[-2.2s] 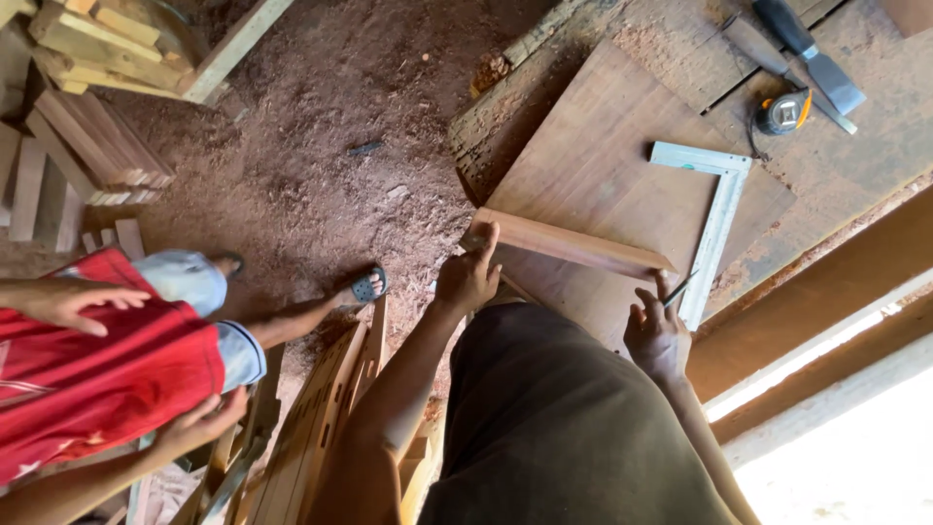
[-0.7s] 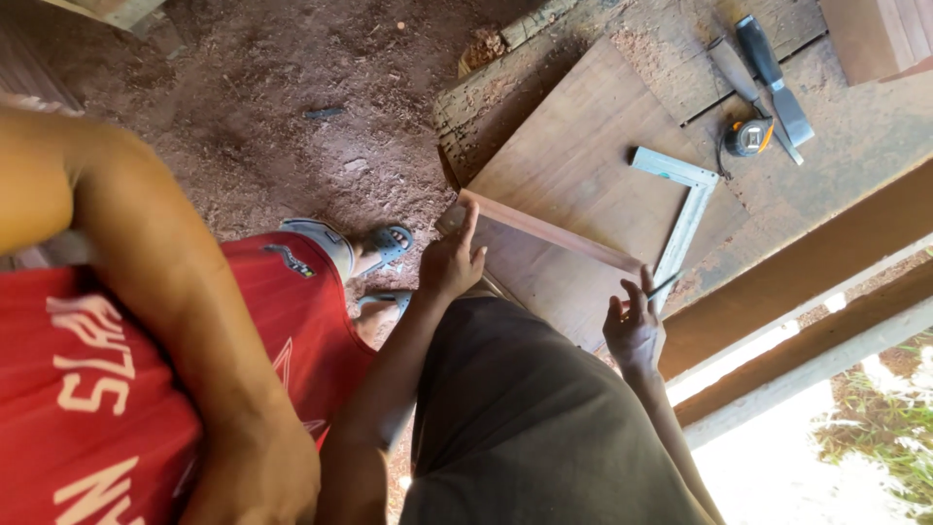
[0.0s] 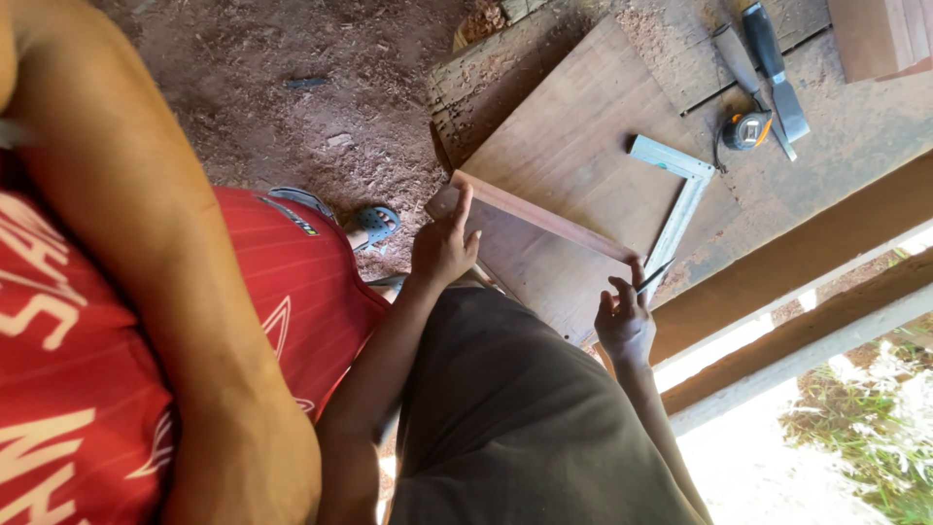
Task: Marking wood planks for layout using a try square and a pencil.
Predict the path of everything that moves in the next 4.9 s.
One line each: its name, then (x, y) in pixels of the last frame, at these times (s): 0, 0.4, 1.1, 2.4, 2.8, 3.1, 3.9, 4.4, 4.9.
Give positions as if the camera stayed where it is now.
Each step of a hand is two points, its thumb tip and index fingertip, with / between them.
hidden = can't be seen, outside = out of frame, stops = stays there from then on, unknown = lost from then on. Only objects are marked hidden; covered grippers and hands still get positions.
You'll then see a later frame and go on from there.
reddish wood plank: (545, 220) (546, 225) (546, 226) (536, 217) (539, 216) (541, 217) (539, 217) (523, 243) (523, 243)
metal try square: (685, 207) (685, 207) (685, 207) (685, 207) (685, 207) (685, 207) (694, 216) (684, 228) (677, 229)
dark pencil: (652, 277) (662, 288) (669, 292) (649, 295) (645, 300) (646, 302) (697, 341) (678, 339) (675, 337)
left hand: (474, 238)/(465, 187) (474, 239)/(467, 188) (473, 240)/(466, 190) (462, 237)/(460, 184) (464, 240)/(457, 185) (464, 240)/(458, 185) (467, 241)/(461, 181) (470, 255)/(476, 199) (463, 222)/(458, 175)
right hand: (608, 292)/(610, 281) (613, 296)/(620, 283) (619, 294)/(630, 279) (597, 303)/(606, 290) (600, 305)/(608, 293) (604, 305)/(610, 296) (641, 304)/(679, 306) (625, 315)/(655, 309) (612, 321)/(647, 310)

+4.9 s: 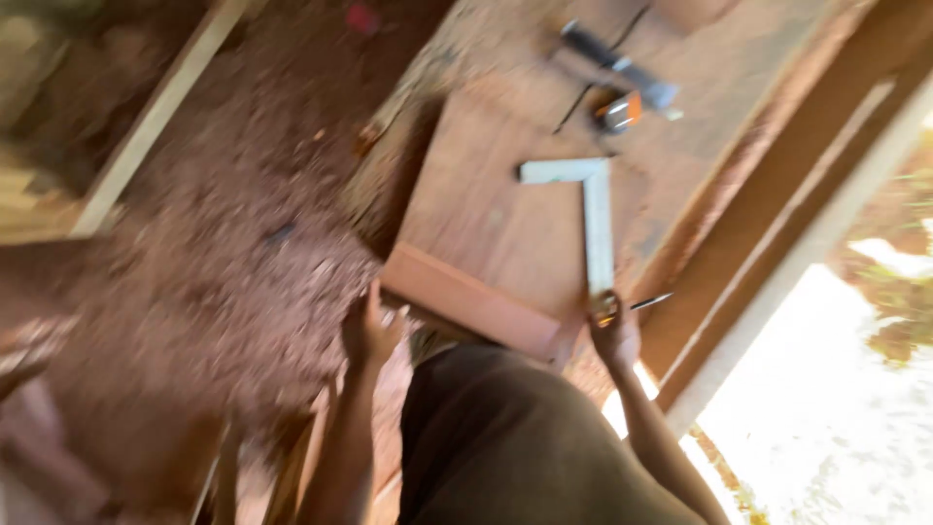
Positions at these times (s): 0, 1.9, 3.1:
reddish wood plank: (469, 302) (469, 302) (402, 256)
metal try square: (598, 209) (572, 140) (572, 140)
right hand: (587, 318)/(609, 293) (813, 394)/(830, 397) (464, 311)/(470, 275)

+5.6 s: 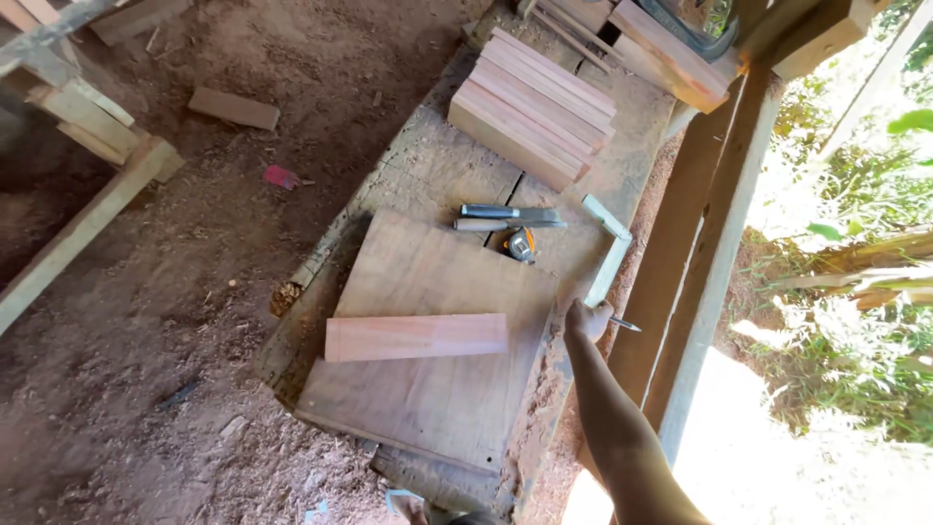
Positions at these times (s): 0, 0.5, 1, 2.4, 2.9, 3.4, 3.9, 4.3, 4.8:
dark pencil: (622, 324) (570, 327) (523, 331) (471, 375) (505, 356) (503, 366) (513, 370) (592, 197) (575, 151)
right hand: (576, 297)/(600, 300) (534, 344)/(542, 328) (494, 345)/(501, 322) (458, 408)/(455, 382) (472, 393)/(485, 348) (471, 405)/(486, 357) (492, 408)/(499, 366) (548, 225)/(562, 209) (553, 178)/(557, 153)

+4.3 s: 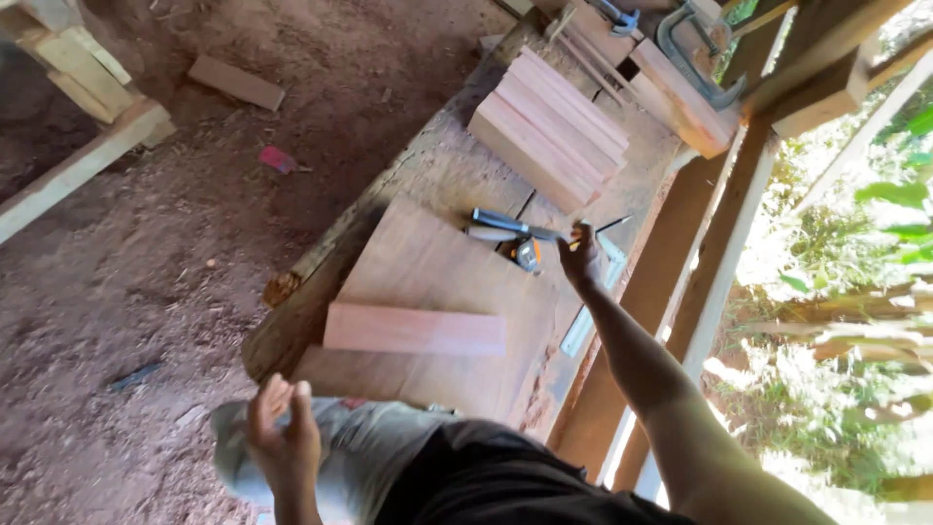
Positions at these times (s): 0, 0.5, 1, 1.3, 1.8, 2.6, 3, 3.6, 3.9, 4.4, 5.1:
reddish wood plank: (415, 330) (415, 330) (432, 297) (419, 318) (419, 318) (419, 318) (420, 322) (420, 335) (418, 331) (413, 325) (410, 323)
pale wood plank: (525, 162) (535, 143) (519, 137) (443, 225) (406, 297) (417, 281) (419, 288) (415, 286) (415, 286) (414, 288) (430, 252)
dark pencil: (609, 225) (595, 175) (580, 155) (529, 233) (497, 280) (538, 253) (538, 253) (538, 253) (538, 253) (510, 245) (515, 240)
left hand: (300, 392)/(277, 383) (381, 321)/(344, 304) (372, 327)/(337, 311) (340, 332)/(315, 328) (335, 339)/(307, 328) (345, 325)/(329, 309) (355, 339)/(323, 328) (331, 346)/(329, 341) (319, 344)/(320, 340) (328, 345)/(319, 341) (329, 342)/(317, 339)
right hand: (559, 246)/(575, 232) (568, 198)/(576, 174) (560, 185)/(555, 176) (504, 267)/(504, 253) (471, 325)/(469, 302) (498, 289)/(506, 262) (503, 285)/(516, 257) (503, 323)/(513, 302) (507, 317)/(508, 311) (499, 300)/(490, 261) (522, 238)/(518, 272)

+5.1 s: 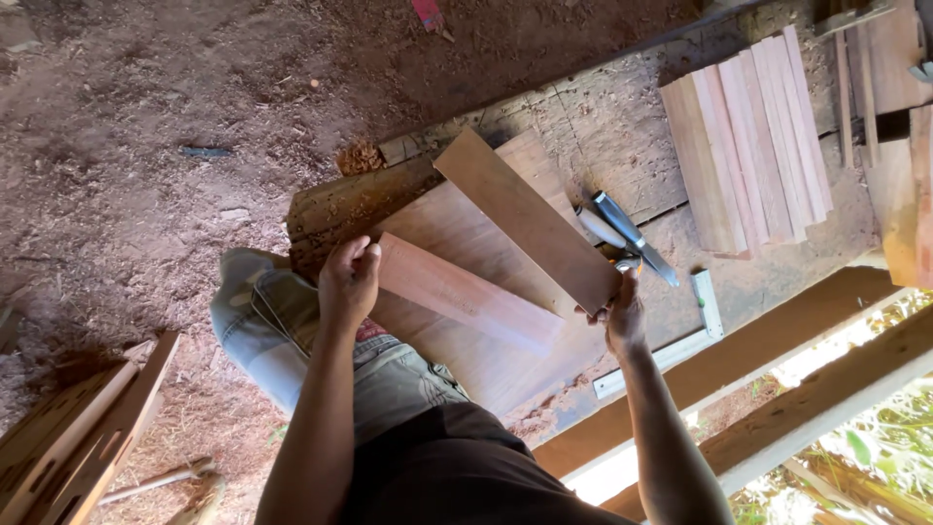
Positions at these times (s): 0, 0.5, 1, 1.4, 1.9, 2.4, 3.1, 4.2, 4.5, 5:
reddish wood plank: (466, 295) (465, 295) (468, 297) (465, 301) (463, 304) (469, 291) (488, 283) (482, 303) (484, 297) (483, 287)
pale wood plank: (528, 220) (526, 222) (501, 231) (481, 225) (493, 261) stops
dark pencil: (627, 265) (626, 272) (653, 274) (575, 235) (596, 292) (613, 338) (640, 338) (613, 340) (614, 330) (624, 323)
left hand: (377, 251)/(367, 239) (379, 252)/(369, 240) (380, 254)/(369, 242) (376, 261)/(374, 245) (374, 266)/(377, 244) (391, 267)/(383, 247) (394, 272)/(383, 235) (407, 257)/(396, 263) (399, 252)/(388, 261) (410, 274)/(390, 262)
right hand: (633, 262)/(603, 292) (627, 272)/(599, 296) (584, 277)/(600, 260) (520, 262)/(537, 236) (540, 297)/(571, 267) (550, 324)/(568, 319) (569, 324)/(593, 314) (586, 331)/(574, 341) (583, 328)/(573, 335) (584, 321)/(578, 325)

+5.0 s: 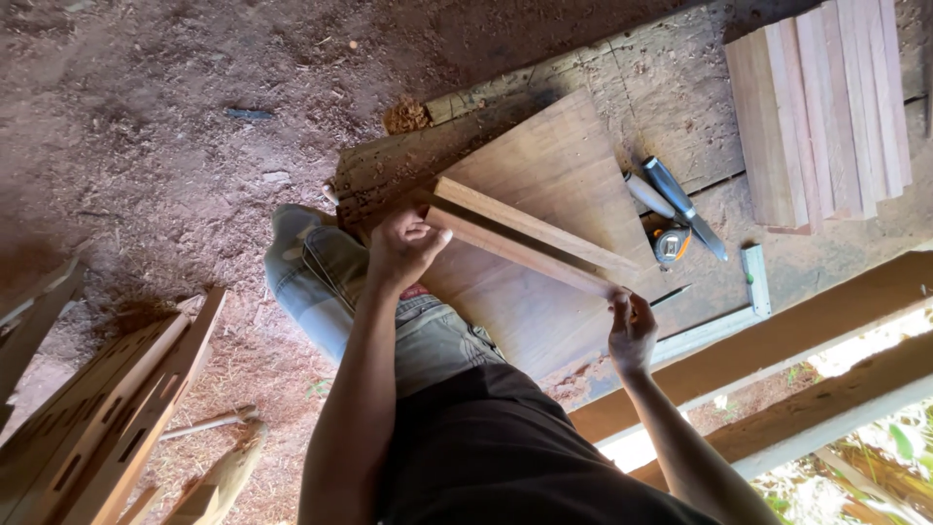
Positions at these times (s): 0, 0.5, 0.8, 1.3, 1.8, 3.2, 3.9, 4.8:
reddish wood plank: (522, 254) (529, 256) (513, 233) (474, 221) (480, 223) (486, 223) (491, 241) (490, 240)
pale wood plank: (535, 227) (535, 227) (519, 217) (474, 204) (481, 203) (485, 203) stops
dark pencil: (668, 296) (684, 295) (592, 203) (539, 165) (642, 208) (644, 212) (645, 232) (644, 230)
left hand: (448, 238)/(427, 226) (449, 239)/(423, 187) (448, 235)/(432, 193) (417, 240)/(385, 213) (408, 243)/(373, 209) (402, 242)/(372, 203) (408, 270)/(371, 239) (406, 267)/(371, 237)
right hand: (622, 294)/(615, 298) (580, 305)/(643, 257) (548, 265)/(561, 222) (522, 241)/(515, 190) (578, 234)/(599, 213) (603, 231)/(601, 211) (599, 255)/(605, 241) (599, 252)/(603, 240)

